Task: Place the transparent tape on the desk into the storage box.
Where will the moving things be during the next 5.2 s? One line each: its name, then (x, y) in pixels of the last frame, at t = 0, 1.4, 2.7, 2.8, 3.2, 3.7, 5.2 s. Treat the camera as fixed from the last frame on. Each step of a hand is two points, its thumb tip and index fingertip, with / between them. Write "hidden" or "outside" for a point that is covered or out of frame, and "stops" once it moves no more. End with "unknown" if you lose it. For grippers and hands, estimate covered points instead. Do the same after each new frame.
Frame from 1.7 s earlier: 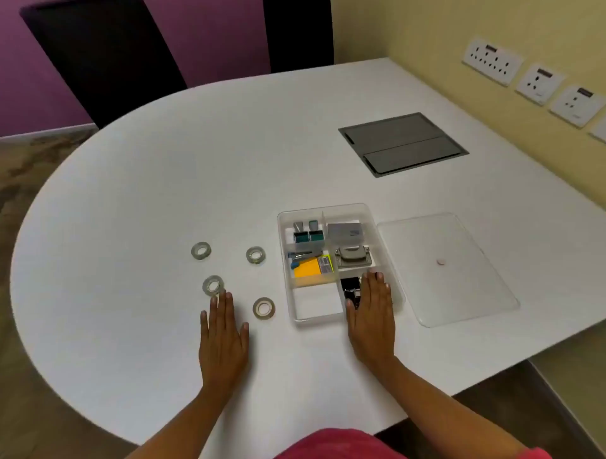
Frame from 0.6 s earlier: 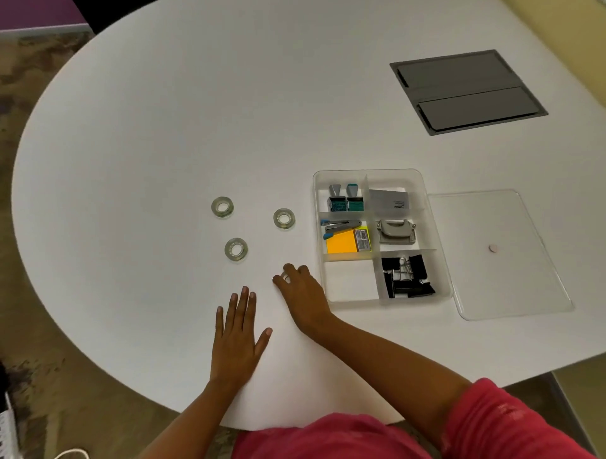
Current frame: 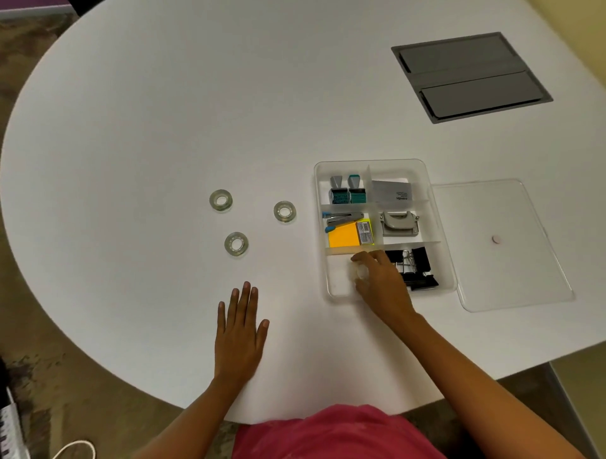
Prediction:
transparent tape roll: (285, 211) (288, 212) (336, 271) (336, 271) (336, 271) hidden hidden
transparent tape roll: (236, 243) (236, 243) (236, 243) (236, 243) (236, 245) (340, 255) (338, 274)
left hand: (262, 320)/(251, 291) (228, 296)/(213, 272) stops
right hand: (359, 282)/(355, 261) (296, 223)/(282, 200) (253, 248)/(244, 223) (236, 252)/(227, 220) (230, 251)/(230, 226) (333, 275)/(333, 246) (226, 205)/(206, 183)

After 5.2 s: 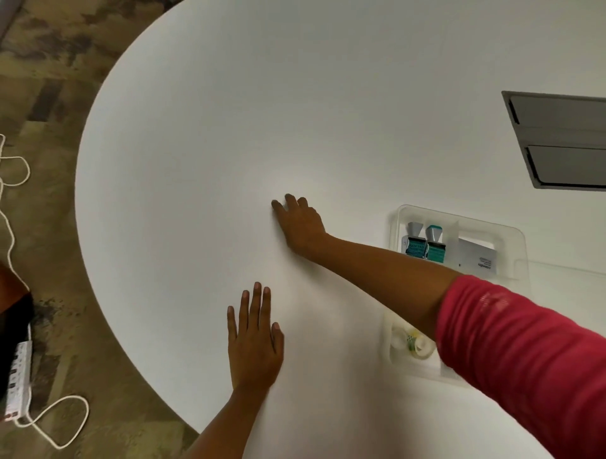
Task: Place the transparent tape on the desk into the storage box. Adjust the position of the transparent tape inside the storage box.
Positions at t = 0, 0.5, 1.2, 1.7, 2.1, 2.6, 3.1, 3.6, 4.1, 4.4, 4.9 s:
transparent tape roll: hidden (286, 233) (404, 336) (419, 340) (429, 345) (430, 345) (431, 348) (434, 344) (435, 340) (432, 338) (438, 334)
left hand: (270, 325)/(261, 291) (270, 325)/(261, 291) (272, 325)/(262, 292) (282, 322)/(269, 295) (387, 344)/(391, 335) (406, 341)/(402, 331) (402, 343)/(398, 327) (401, 346)/(398, 329) (396, 352)/(396, 335) (394, 356)/(396, 336) (401, 342)/(396, 326)
right hand: (294, 225)/(279, 197) (289, 241)/(279, 216) (389, 341)/(401, 323) (420, 352)/(417, 329) (456, 361)/(455, 348) (427, 336)/(443, 328) (440, 346)/(442, 340) (438, 365)/(447, 354) (444, 393)/(446, 370) (438, 375)/(440, 360) (447, 357)/(452, 349)

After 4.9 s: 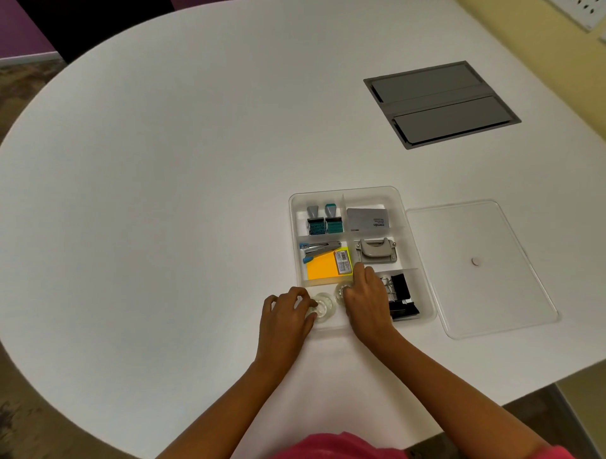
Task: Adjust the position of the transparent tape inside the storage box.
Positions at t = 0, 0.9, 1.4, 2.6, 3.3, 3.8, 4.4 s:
transparent tape roll: (323, 306) (321, 305) (320, 306) (316, 301) (316, 292) stops
left hand: (313, 310)/(308, 298) (311, 319)/(309, 308) (313, 310)/(310, 300) (302, 305)/(297, 286) (298, 304)/(298, 291) stops
right hand: (360, 310)/(359, 301) (356, 318)/(358, 308) (350, 320)/(356, 302) (332, 314)/(330, 306) (324, 306)/(325, 299) (319, 318)/(323, 296) (336, 319)/(346, 298)

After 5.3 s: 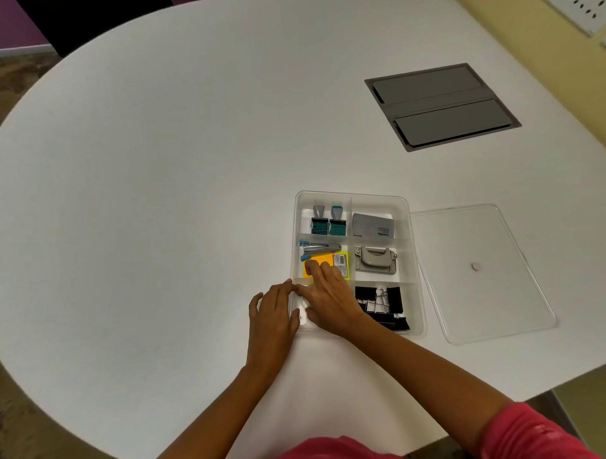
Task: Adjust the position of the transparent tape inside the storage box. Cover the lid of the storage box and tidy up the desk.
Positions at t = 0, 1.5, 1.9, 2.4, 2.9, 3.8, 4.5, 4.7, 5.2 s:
clear plastic lid: (479, 271) (479, 271) (479, 271) (479, 271) (483, 275) (426, 190) (356, 264) stops
left hand: (297, 308)/(292, 287) (296, 309)/(295, 286) (297, 309)/(295, 287) (297, 306)/(287, 284) (297, 317)/(288, 298) (303, 300)/(292, 282) (296, 315)/(293, 314) (304, 318)/(288, 312) (292, 322)/(289, 320)
right hand: (315, 318)/(304, 295) (344, 323)/(343, 311) (342, 322)/(343, 306) (435, 299)/(434, 291) (445, 330)/(449, 333) (462, 299)/(488, 341) (415, 300)/(430, 325) (417, 303)/(425, 311) (417, 324)/(421, 329)

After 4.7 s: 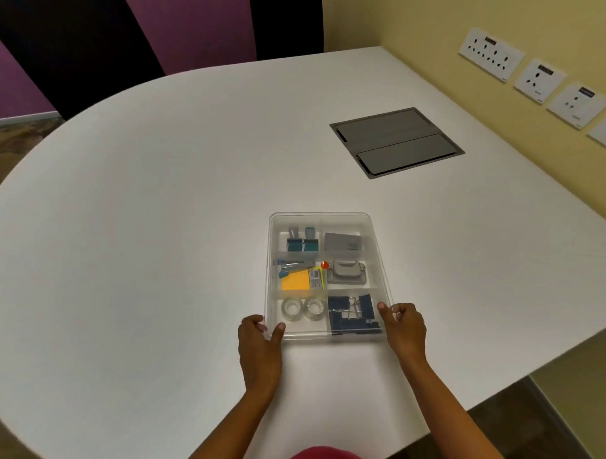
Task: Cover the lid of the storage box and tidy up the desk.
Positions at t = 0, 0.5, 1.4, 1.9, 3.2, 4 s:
left hand: (280, 323)/(265, 319) (270, 330)/(267, 329) (265, 334)/(272, 340) (274, 287)/(271, 297) (278, 217)/(272, 223) (302, 255)/(279, 234)
right hand: (382, 303)/(391, 311) (386, 324)/(392, 330) (385, 330)/(387, 332) (376, 285)/(383, 294) (358, 216)/(368, 218) (348, 252)/(367, 230)

